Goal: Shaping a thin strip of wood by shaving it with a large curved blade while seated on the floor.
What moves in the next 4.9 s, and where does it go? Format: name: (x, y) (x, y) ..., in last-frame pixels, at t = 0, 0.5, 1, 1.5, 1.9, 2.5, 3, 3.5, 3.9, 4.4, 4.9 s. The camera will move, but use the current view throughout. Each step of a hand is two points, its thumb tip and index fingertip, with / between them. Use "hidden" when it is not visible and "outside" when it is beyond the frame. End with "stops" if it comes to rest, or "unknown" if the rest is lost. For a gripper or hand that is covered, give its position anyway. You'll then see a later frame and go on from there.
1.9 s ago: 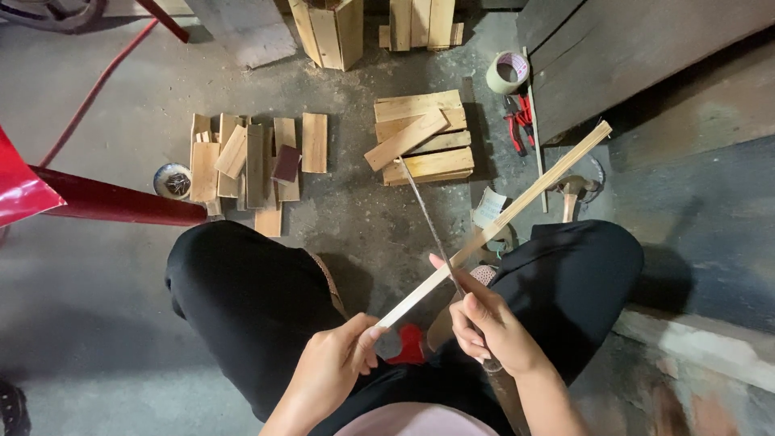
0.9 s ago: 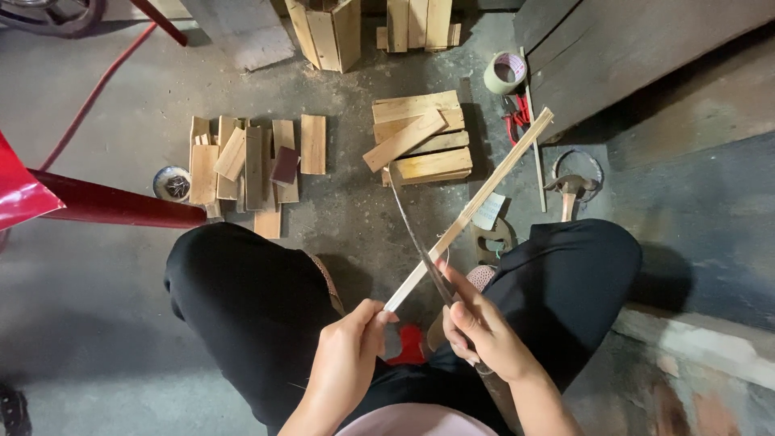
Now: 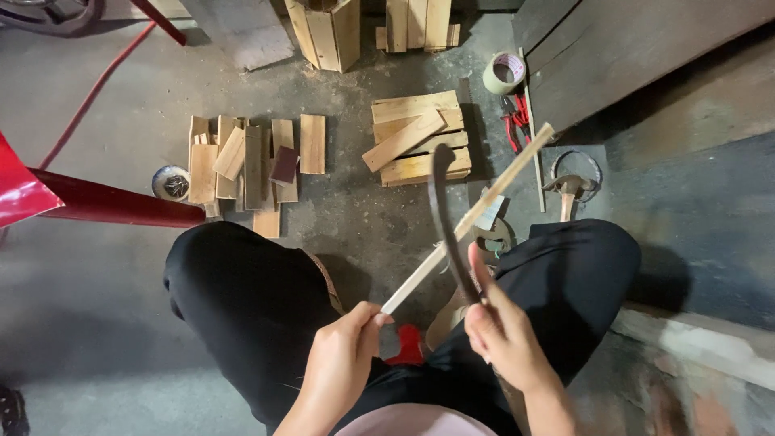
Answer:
long thin wood strip: (438, 254) (453, 264) (420, 232) (418, 231) (420, 232) (445, 249) (434, 254) (446, 246) (443, 248) (435, 257) (430, 256)
large curved blade with wooden handle: (463, 279) (459, 279) (482, 272) (453, 287) (460, 287) (395, 311) (390, 310) (389, 311) (391, 309) (393, 306) (424, 282)
left hand: (380, 322)/(385, 328) (388, 331)/(390, 334) (367, 308)/(372, 310) (361, 305)/(371, 307) (364, 307)/(374, 309) (376, 329)/(388, 320) (370, 330)/(378, 318) (371, 331)/(379, 320) (371, 332)/(375, 335) (372, 330)/(375, 329) (371, 325)/(376, 314)
right hand: (479, 304)/(472, 250) (455, 305)/(466, 252) (481, 303)/(492, 250) (461, 323)/(472, 261) (471, 318)/(459, 259) (407, 344)/(417, 287) (398, 337)/(412, 285) (400, 339)/(408, 287) (402, 338)/(413, 287) (405, 335)/(420, 290) (429, 316)/(443, 269)

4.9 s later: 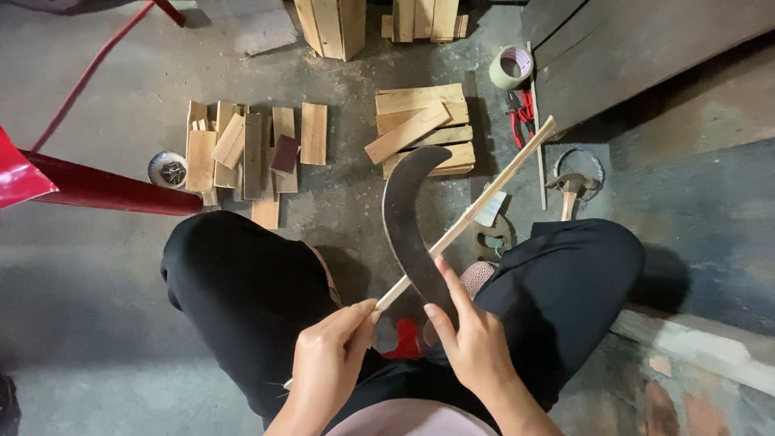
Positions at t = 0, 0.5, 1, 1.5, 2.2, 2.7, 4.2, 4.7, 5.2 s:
long thin wood strip: (434, 252) (441, 248) (439, 251) (436, 258) (436, 257) (429, 245) (454, 246) (458, 262) (446, 268)
large curved blade with wooden handle: (426, 279) (414, 292) (410, 295) (444, 270) (428, 283) (576, 242) (447, 281) (462, 274) (460, 279)
left hand: (372, 320)/(378, 309) (373, 322)/(378, 308) (373, 320)/(376, 306) (369, 323)/(373, 308) (366, 328)/(370, 314) (372, 317)/(376, 308) (386, 314)/(396, 316) (385, 326)/(383, 309) (406, 308)/(410, 315)
right hand: (430, 312)/(445, 265) (419, 326)/(433, 277) (416, 327)/(430, 278) (442, 306)/(454, 257) (444, 309)/(456, 262) (573, 262)/(557, 227) (461, 315)/(453, 261) (478, 305)/(451, 254) (472, 311)/(451, 267)

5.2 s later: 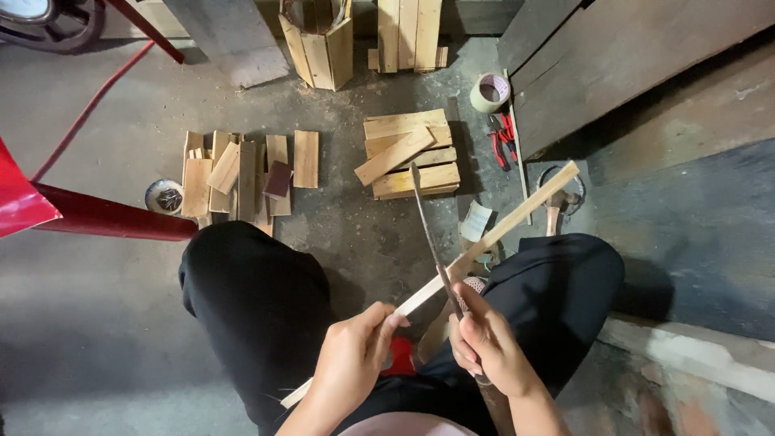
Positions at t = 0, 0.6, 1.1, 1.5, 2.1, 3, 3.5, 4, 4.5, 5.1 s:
long thin wood strip: (437, 283) (393, 292) (389, 283) (409, 286) (417, 285) (429, 282) (425, 280) (414, 278) (401, 282) (402, 286)
large curved blade with wooden handle: (451, 293) (438, 279) (467, 285) (460, 292) (466, 291) (443, 310) (475, 290) (447, 296) (448, 288) (434, 291)
left hand: (399, 323)/(403, 330) (363, 330)/(364, 326) (357, 320)/(360, 324) (372, 328)/(374, 334) (372, 329)/(376, 332) (374, 328)/(379, 326) (373, 331)/(378, 331) (373, 317)/(378, 319) (364, 318)/(370, 325) (362, 320)/(370, 333)
right hand: (463, 324)/(441, 282) (428, 316)/(447, 264) (464, 315)/(442, 285) (482, 309)/(423, 322) (488, 308)/(427, 327) (472, 326)/(412, 344) (499, 311)/(432, 333) (467, 314)/(411, 320) (458, 312)/(437, 281) (444, 304)/(421, 267)

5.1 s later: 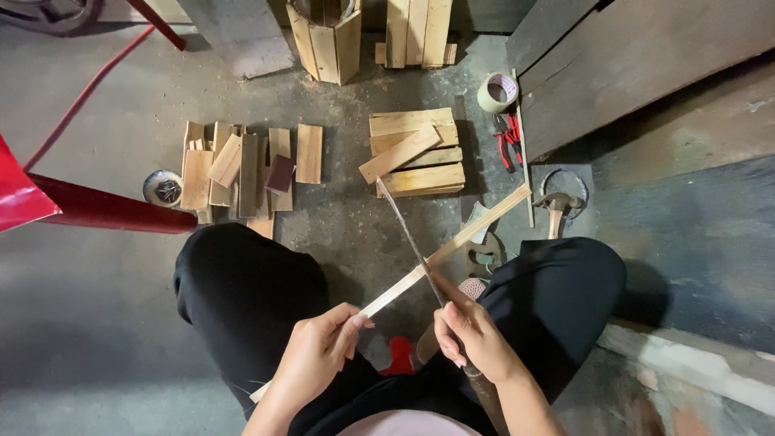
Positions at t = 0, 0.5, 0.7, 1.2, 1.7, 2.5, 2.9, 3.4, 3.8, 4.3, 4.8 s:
long thin wood strip: (403, 285) (400, 289) (401, 289) (384, 295) (366, 305) (361, 310) (364, 305) (380, 298) (365, 309) (361, 316) (358, 310)
large curved blade with wooden handle: (436, 291) (433, 294) (431, 293) (406, 304) (394, 303) (391, 307) (395, 306) (412, 300) (391, 313) (404, 297) (402, 295)
left hand: (362, 318)/(370, 331) (382, 309)/(383, 306) (390, 307)/(391, 309) (385, 309)/(384, 319) (375, 311)/(380, 311) (372, 306)/(369, 322) (373, 304)/(370, 319) (362, 301)/(384, 321) (360, 322)/(366, 306) (360, 314)/(361, 309) (357, 310)/(356, 305)
right hand: (447, 304)/(423, 265) (444, 310)/(421, 269) (443, 313)/(421, 273) (414, 332)/(409, 288) (398, 329)/(419, 276) (390, 332)/(420, 278) (405, 340)/(430, 300) (416, 338)/(435, 317) (407, 343)/(428, 318) (419, 327)/(443, 306) (416, 329)/(441, 308)

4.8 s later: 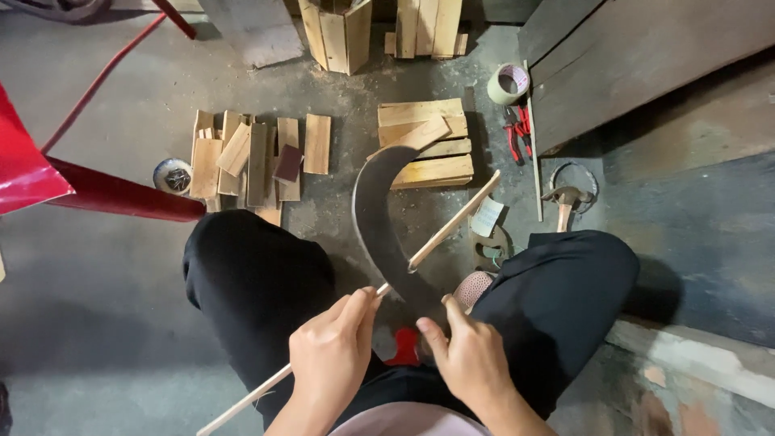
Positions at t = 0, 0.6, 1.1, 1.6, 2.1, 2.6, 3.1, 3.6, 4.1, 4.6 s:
long thin wood strip: (369, 302) (380, 297) (386, 294) (376, 288) (374, 288) (395, 287) (400, 286) (404, 283) (403, 278) (403, 286)
large curved blade with wooden handle: (412, 288) (418, 290) (536, 252) (516, 262) (511, 263) (395, 315) (401, 313) (407, 308) (414, 297) (416, 309)
left hand: (368, 302)/(368, 297) (365, 308)/(366, 301) (379, 306)/(382, 314) (371, 299)/(379, 310) (369, 298)/(376, 309) (379, 312)/(380, 320) (383, 311)/(389, 319) (388, 311)/(393, 338) (379, 312)/(384, 335) (374, 323)/(381, 343)
right hand: (426, 323)/(451, 302) (442, 321)/(467, 295) (540, 273)/(523, 305) (521, 286)/(502, 312) (511, 289)/(495, 315) (418, 350)/(439, 324) (423, 343)/(449, 316) (428, 340)/(456, 314) (436, 335)/(466, 307) (441, 339)/(468, 313)

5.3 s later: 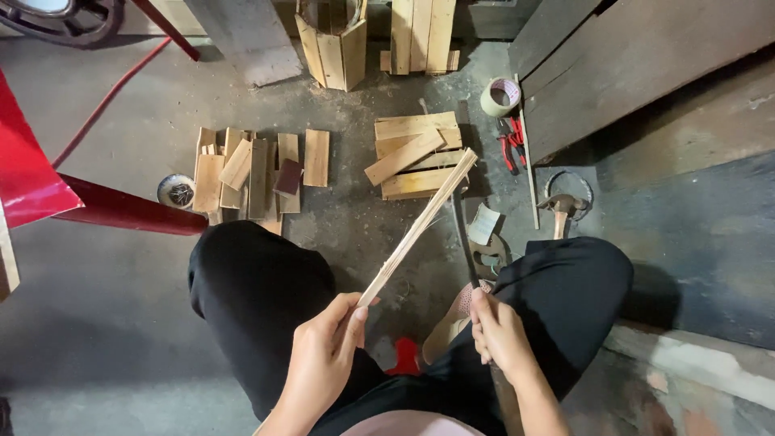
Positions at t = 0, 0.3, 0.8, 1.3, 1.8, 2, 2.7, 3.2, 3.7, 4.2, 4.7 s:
long thin wood strip: (373, 288) (368, 289) (410, 335) (415, 339) (414, 345) (413, 340) (419, 331) (439, 300) (447, 290) (468, 288) (471, 294)
large curved blade with wooden handle: (473, 279) (511, 290) (612, 252) (576, 253) (581, 247) (577, 246) (594, 238) (525, 248) (505, 241) (545, 244) (525, 236)
left hand: (363, 313)/(376, 303) (357, 313)/(368, 302) (387, 358)/(398, 356) (391, 364)/(404, 357) (398, 366)/(411, 363) (399, 363)/(408, 359) (397, 355)/(411, 347) (424, 327)/(442, 303) (444, 310)/(449, 287) (464, 312)/(471, 298) (468, 317)/(477, 305)
right hand: (481, 292)/(478, 323) (511, 288)/(498, 317) (570, 268)/(552, 267) (526, 276)/(532, 287) (529, 273)/(537, 280) (527, 272)/(534, 278) (531, 276)/(542, 282) (473, 285)/(476, 280) (461, 277)/(467, 280) (482, 277)/(491, 290) (477, 269)/(494, 262)

